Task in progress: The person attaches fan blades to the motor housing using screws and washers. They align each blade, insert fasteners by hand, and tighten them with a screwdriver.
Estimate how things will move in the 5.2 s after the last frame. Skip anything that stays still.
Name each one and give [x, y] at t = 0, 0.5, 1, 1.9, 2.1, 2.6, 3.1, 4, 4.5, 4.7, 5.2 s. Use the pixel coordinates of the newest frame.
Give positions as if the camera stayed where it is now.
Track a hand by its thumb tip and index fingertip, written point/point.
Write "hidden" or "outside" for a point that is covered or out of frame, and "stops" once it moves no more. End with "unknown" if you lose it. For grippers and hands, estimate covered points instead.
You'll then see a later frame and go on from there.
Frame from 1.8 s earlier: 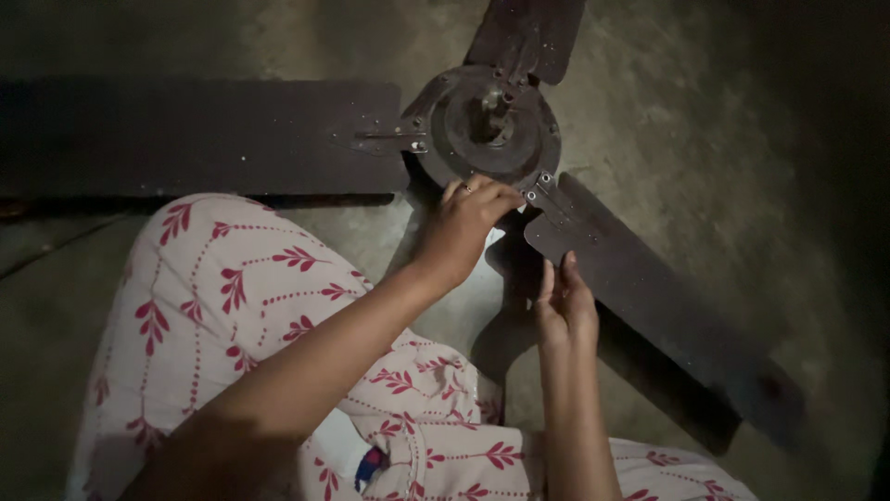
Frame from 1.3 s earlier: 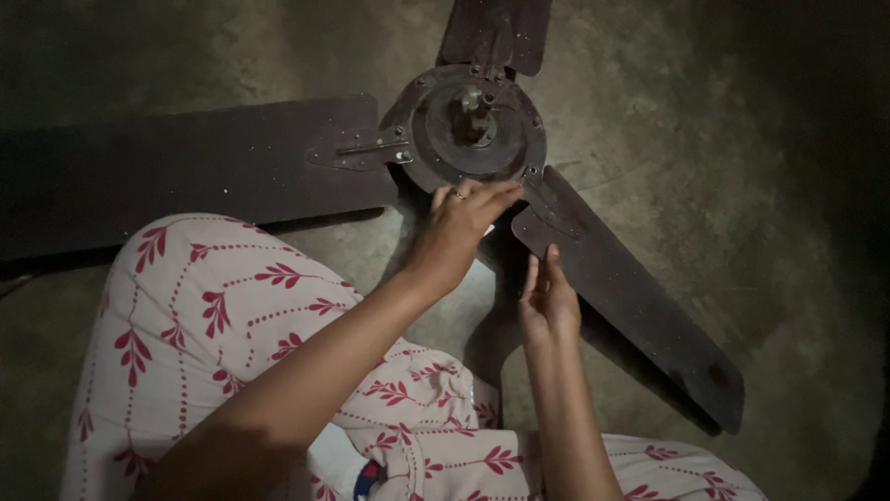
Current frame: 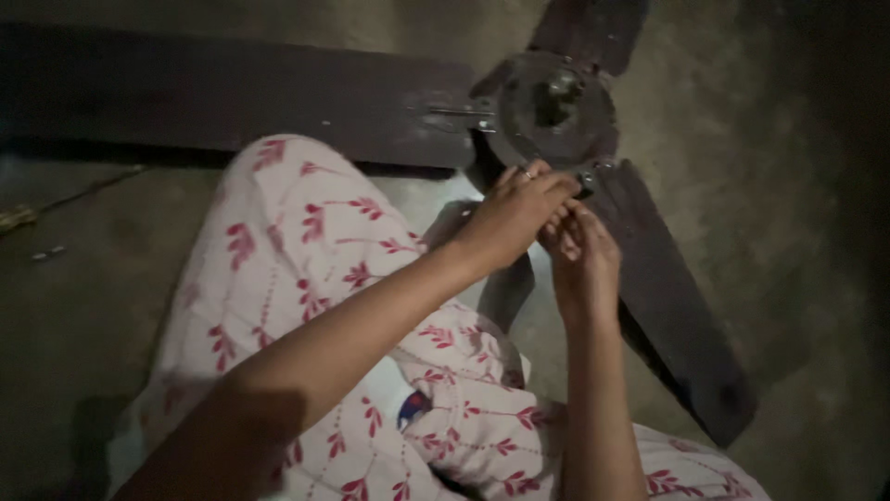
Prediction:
small metal screw: [40, 256] [40, 256] hidden hidden hidden [132, 198] [498, 196] [594, 167] [626, 153] [620, 155] [615, 155]
left hand: [553, 209]/[574, 187] [338, 262]/[355, 241] outside [41, 269]/[20, 248] [49, 265]/[37, 255] [115, 213]/[105, 189] [487, 202]/[490, 184] [579, 166]/[590, 144] [571, 187]/[602, 161] [571, 188]/[600, 163] [575, 187]/[597, 167]
right hand: [587, 210]/[564, 202] [380, 225]/[365, 223] [15, 214]/[15, 227] [114, 204]/[105, 217] [115, 205]/[108, 216] [161, 215]/[160, 188] [502, 200]/[496, 188] [602, 175]/[604, 165] [631, 162]/[631, 154] [626, 160]/[626, 154] [622, 161]/[623, 155]

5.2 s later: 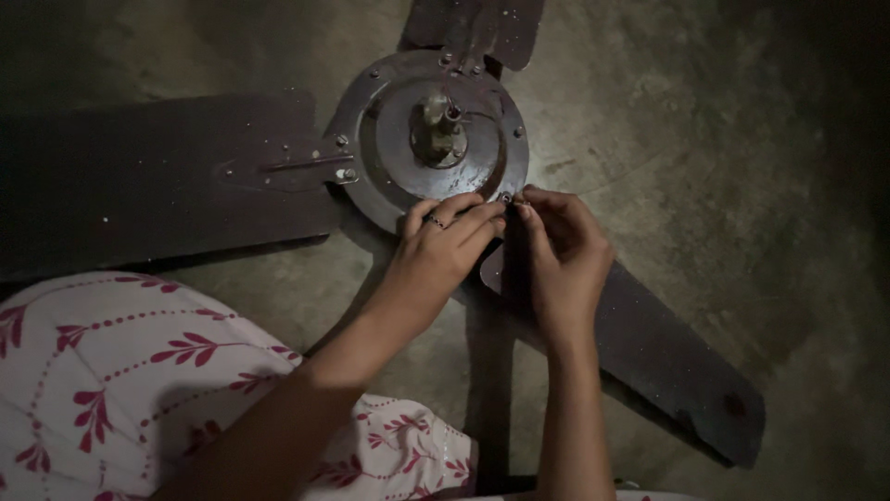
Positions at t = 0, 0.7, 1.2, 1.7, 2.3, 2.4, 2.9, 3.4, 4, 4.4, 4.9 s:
small metal screw: [517, 202] [523, 204] [522, 203] [521, 202] [522, 202] [521, 203] [521, 202] [520, 202] [519, 204] [543, 206] [505, 200]
left hand: [477, 247]/[499, 218] [489, 244]/[502, 223] [490, 242]/[502, 223] [491, 241]/[499, 224] [491, 241]/[500, 228] [494, 240]/[499, 227] [494, 239]/[501, 220] [493, 240]/[497, 221] [485, 240]/[499, 223] stops
right hand: [526, 208]/[527, 199] [531, 210]/[532, 198] [530, 209]/[532, 198] [527, 212]/[529, 197] [530, 208]/[531, 196] [531, 208]/[530, 197] [530, 208]/[533, 192] [529, 207]/[531, 194] [527, 208]/[529, 194] [547, 207]/[548, 200] [519, 217]/[516, 193]

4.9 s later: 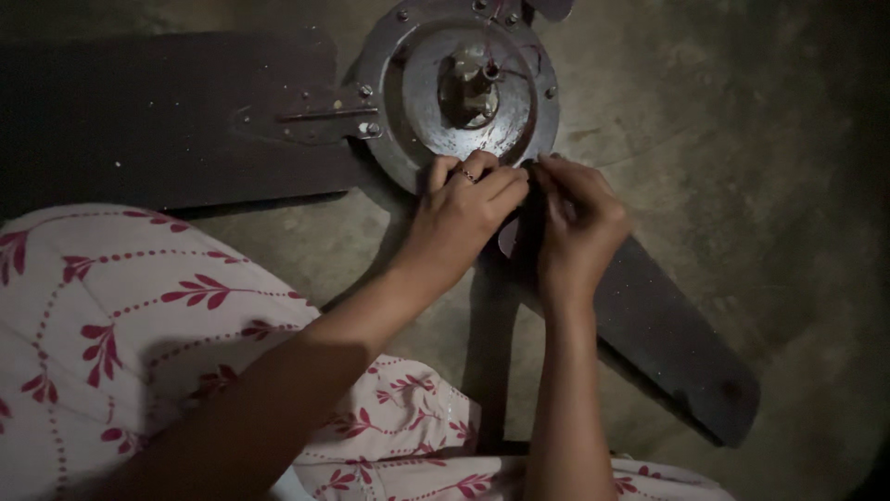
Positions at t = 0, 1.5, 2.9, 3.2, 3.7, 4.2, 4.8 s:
small metal screw: [535, 164] [524, 166] [527, 155] [517, 161] stops
right hand: [548, 184]/[549, 158] [537, 171]/[531, 156] [545, 151]/[542, 148] [529, 166]/[532, 159] [527, 160]/[535, 172] [531, 164]/[534, 161] [529, 163]/[531, 157]

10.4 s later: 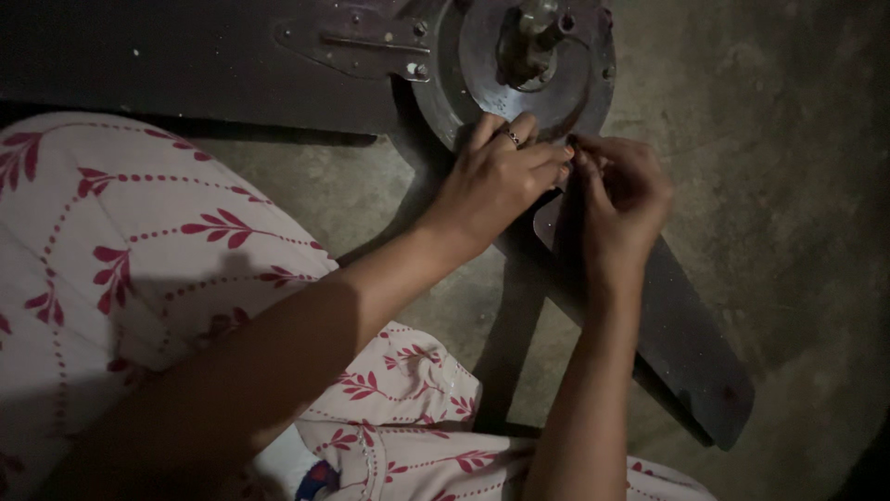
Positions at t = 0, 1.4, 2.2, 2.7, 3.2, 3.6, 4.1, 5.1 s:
right hand: [580, 153]/[581, 139] [575, 148]/[582, 157] [571, 149]/[578, 158] [572, 148]/[578, 165] [572, 149]/[571, 143] [574, 148]/[574, 150] [576, 144]/[573, 148] [578, 145]/[578, 159]

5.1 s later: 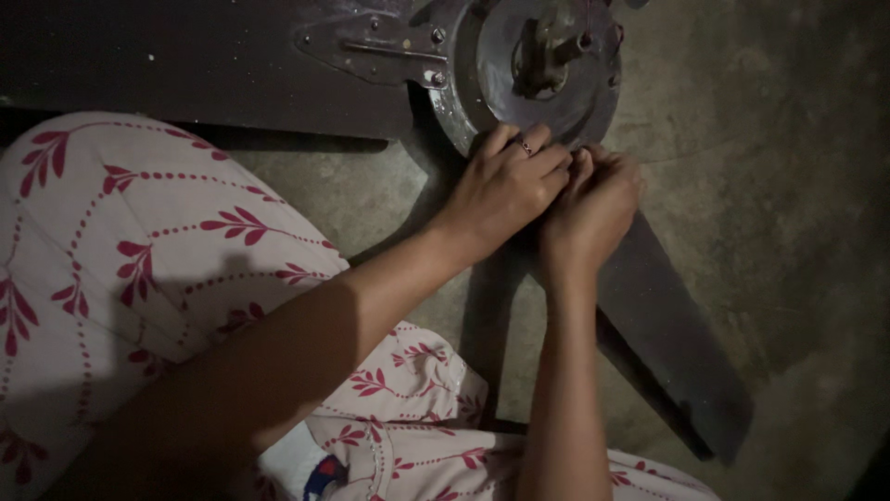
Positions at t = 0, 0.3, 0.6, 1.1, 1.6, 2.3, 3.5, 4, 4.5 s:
dark brown fan blade: [659, 308] [679, 317] [677, 311] [673, 311] [661, 323] [691, 391] outside stops
small metal screw: [578, 150] [587, 148] [584, 147] [583, 149] [582, 156] [601, 175] hidden hidden hidden
left hand: [552, 179]/[557, 174] [559, 182]/[568, 170] [562, 182]/[567, 170] [561, 178]/[564, 170] [555, 182]/[565, 170] [548, 210]/[566, 197] outside outside outside
right hand: [585, 153]/[585, 166] [590, 154]/[596, 154] [590, 152]/[595, 153] [589, 152]/[592, 161] [592, 153]/[594, 160] [620, 214]/[625, 218] outside outside outside

